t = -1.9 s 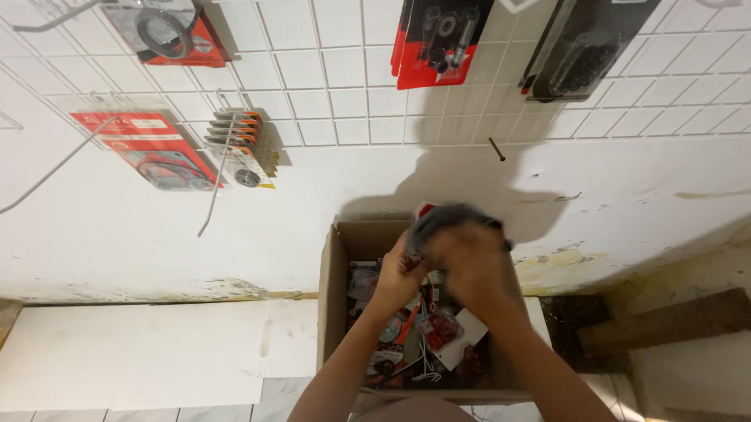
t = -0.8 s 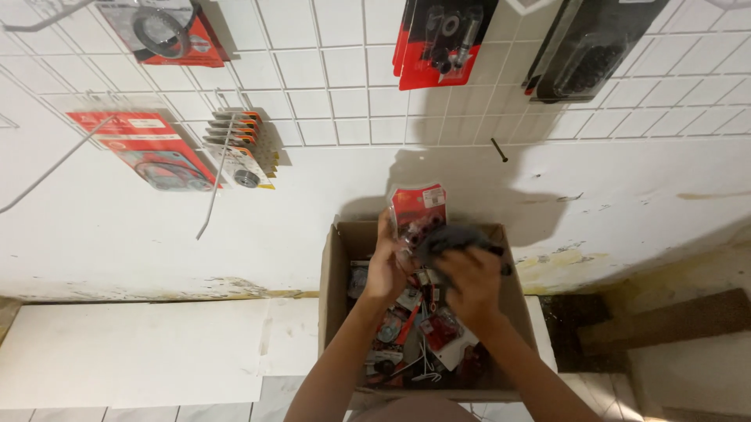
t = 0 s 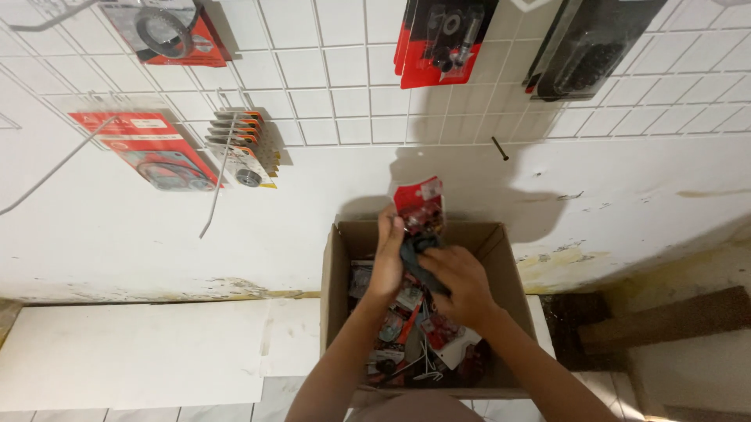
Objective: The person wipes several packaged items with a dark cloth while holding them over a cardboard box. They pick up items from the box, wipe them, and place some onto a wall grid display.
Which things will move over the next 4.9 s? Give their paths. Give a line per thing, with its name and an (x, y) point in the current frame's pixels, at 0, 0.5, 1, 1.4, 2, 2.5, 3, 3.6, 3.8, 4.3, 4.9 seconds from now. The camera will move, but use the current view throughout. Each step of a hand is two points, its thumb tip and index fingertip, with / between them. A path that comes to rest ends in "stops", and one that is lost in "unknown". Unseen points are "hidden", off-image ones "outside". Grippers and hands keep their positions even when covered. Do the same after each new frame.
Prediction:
dark grey and yellow cloth: (422, 260) (426, 288) hidden hidden hidden hidden hidden hidden hidden hidden (425, 273)
red blister pack of rollers: (419, 211) (410, 221) (430, 229) (513, 149) hidden hidden hidden hidden hidden hidden hidden
left hand: (395, 217)/(402, 205) (388, 225)/(396, 206) (400, 236)/(413, 222) (444, 197)/(433, 68) unknown
right hand: (432, 278)/(420, 256) (433, 298)/(431, 275) (457, 250)/(455, 236) (566, 193)/(589, 120) unknown

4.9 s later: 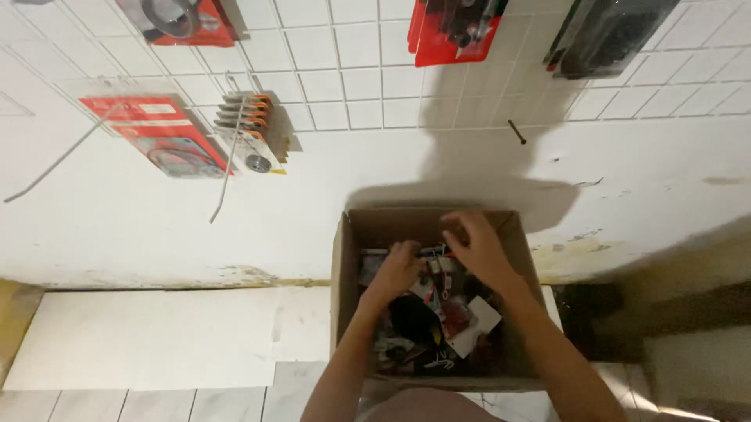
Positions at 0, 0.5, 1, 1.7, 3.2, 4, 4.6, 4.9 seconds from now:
dark grey and yellow cloth: (413, 319) (408, 352) (464, 323) (446, 332) (427, 328) (446, 330) (409, 317) (420, 320)
black blister pack with white back: hidden hidden hidden hidden (402, 345) (413, 365) (399, 360) (402, 350)
left hand: (418, 265)/(415, 246) (399, 314)/(394, 299) (383, 331)/(382, 328) (375, 363)/(370, 351) (392, 308)/(409, 315) (426, 348)/(423, 323) (396, 323)/(397, 319) (405, 308)/(410, 308)
right hand: (444, 235)/(443, 221) (423, 336)/(423, 331) (486, 308)/(497, 321) (440, 340)/(455, 329) (429, 323)/(433, 314) (460, 301)/(455, 305) (433, 350)/(412, 328) (405, 336)/(430, 303)

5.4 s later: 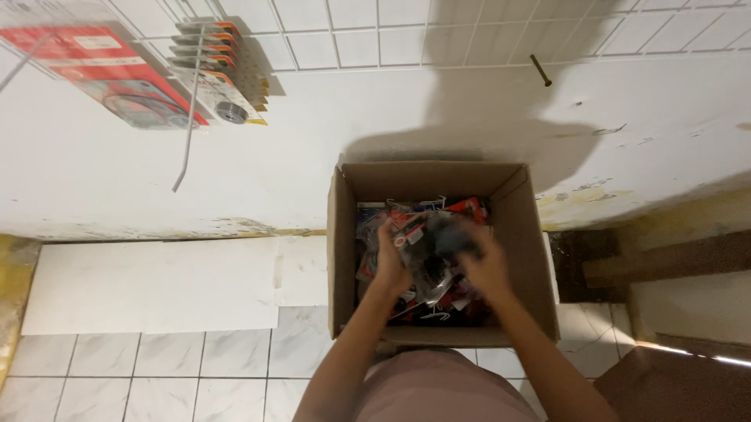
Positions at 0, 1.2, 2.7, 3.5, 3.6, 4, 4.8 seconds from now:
dark grey and yellow cloth: (453, 238) (434, 232) (457, 219) (450, 207) (442, 211) (440, 206) (460, 196)
black blister pack with white back: (422, 258) (423, 238) (414, 185) (443, 212) (434, 197) (436, 210) (445, 221)
left hand: (389, 211)/(425, 215) (410, 204)/(437, 213) (376, 151)/(419, 147) (414, 158)/(440, 183) (412, 143)/(434, 178) (402, 157)/(428, 178) (424, 166)/(453, 180)
right hand: (459, 256)/(456, 227) (444, 253)/(419, 235) (456, 245)/(441, 231) (471, 225)/(446, 189) (464, 232)/(438, 199) (471, 218)/(450, 184) (469, 216)/(445, 184)

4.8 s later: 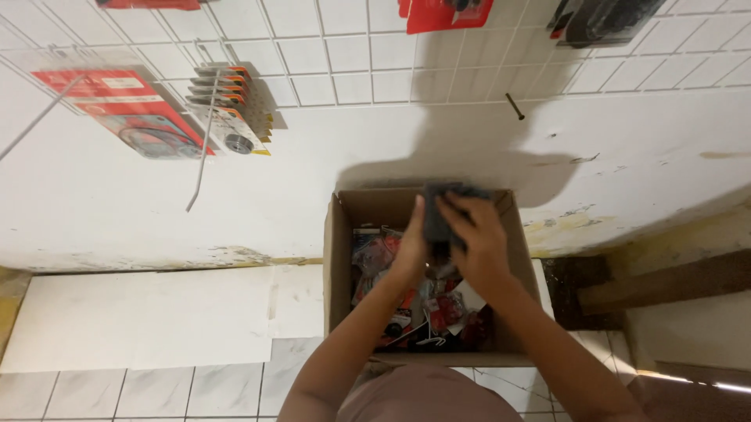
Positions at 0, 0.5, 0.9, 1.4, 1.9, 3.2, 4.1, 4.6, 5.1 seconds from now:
dark grey and yellow cloth: (451, 211) (463, 200) (470, 197) (473, 202) (481, 207) (428, 209) (441, 199) (428, 233) (450, 208)
black blister pack with white back: (438, 234) (433, 227) (439, 230) (425, 225) (425, 226) (436, 194) (430, 218) (417, 194) (423, 216)
left hand: (416, 184)/(444, 198) (418, 181)/(429, 189) (411, 190)/(437, 196) (398, 188)/(426, 188) (400, 190)/(421, 192) (417, 173)/(441, 172) (412, 171)/(438, 180) (390, 157)/(430, 167) (393, 174)/(439, 173)
right hand: (459, 229)/(436, 199) (471, 220)/(446, 192) (468, 214)/(449, 188) (470, 196)/(486, 181) (477, 202)/(492, 185) (450, 222)/(425, 197) (457, 214)/(434, 206) (429, 243)/(421, 245) (464, 228)/(439, 200)

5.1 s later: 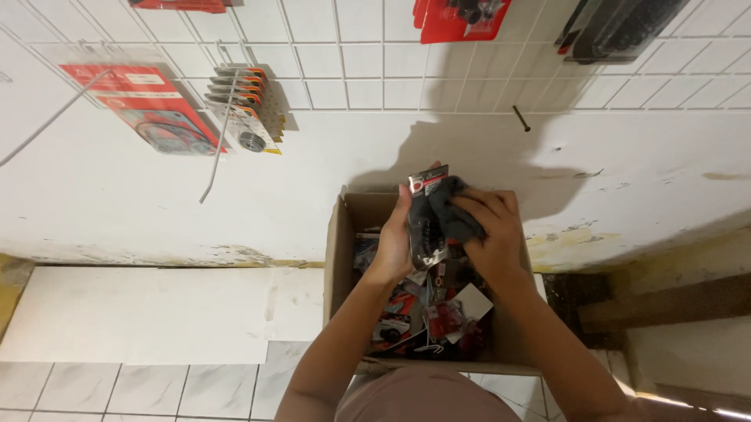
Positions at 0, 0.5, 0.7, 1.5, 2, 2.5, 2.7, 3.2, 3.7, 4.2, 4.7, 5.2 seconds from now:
dark grey and yellow cloth: (454, 211) (438, 219) (454, 203) (434, 253) (443, 219) (433, 227) (438, 236) (451, 222) (437, 235) (426, 243) (433, 241) (442, 214)
black blister pack with white back: (428, 217) (438, 203) (423, 203) (401, 200) (437, 217) (426, 205) (426, 208) (442, 245) (434, 212) (415, 206) (423, 216) (436, 252)
left hand: (401, 174)/(445, 175) (410, 173)/(449, 180) (391, 156)/(436, 152) (351, 170)/(395, 157) (401, 190)/(441, 183) (393, 174)/(438, 176) (394, 176)/(437, 179) (416, 190)/(451, 198) (404, 178)/(453, 189) (381, 176)/(427, 179) (392, 182)/(434, 191) (409, 194)/(431, 204)
right hand: (467, 231)/(444, 203) (455, 232)/(433, 209) (464, 211)/(450, 203) (435, 273)/(425, 251) (445, 233)/(434, 215) (441, 250)/(423, 236) (443, 257)/(427, 250) (453, 235)/(438, 223) (448, 250)/(431, 237) (438, 259)/(412, 251) (444, 255)/(422, 247) (454, 236)/(431, 217)

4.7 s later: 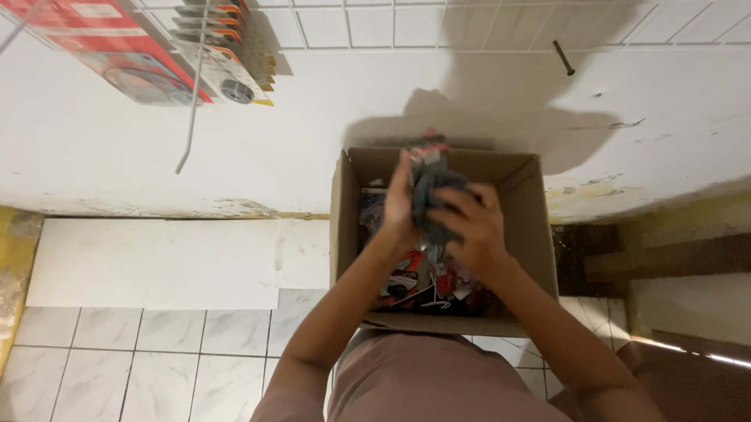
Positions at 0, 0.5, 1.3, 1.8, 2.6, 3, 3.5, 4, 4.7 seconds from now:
dark grey and yellow cloth: (440, 206) (450, 175) (424, 226) (453, 222) (485, 209) (449, 222) (449, 206) (436, 226) (434, 229)
black blister pack with white back: (429, 178) (442, 217) (414, 179) (402, 182) (443, 181) (447, 211) (438, 209) (434, 200) (440, 191)
left hand: (396, 139)/(444, 150) (415, 154)/(438, 164) (376, 145)/(418, 155) (347, 156)/(389, 132) (411, 183)/(404, 172) (449, 212)/(452, 197) (426, 203)/(438, 198) (410, 190)/(425, 186) (419, 184)/(440, 184)
right hand: (451, 221)/(427, 212) (462, 201)/(438, 179) (435, 260)/(416, 223) (452, 261)/(440, 231) (460, 215)/(471, 201) (455, 238)/(446, 213) (448, 229)/(449, 211) (426, 256)/(423, 222) (435, 249)/(418, 215)

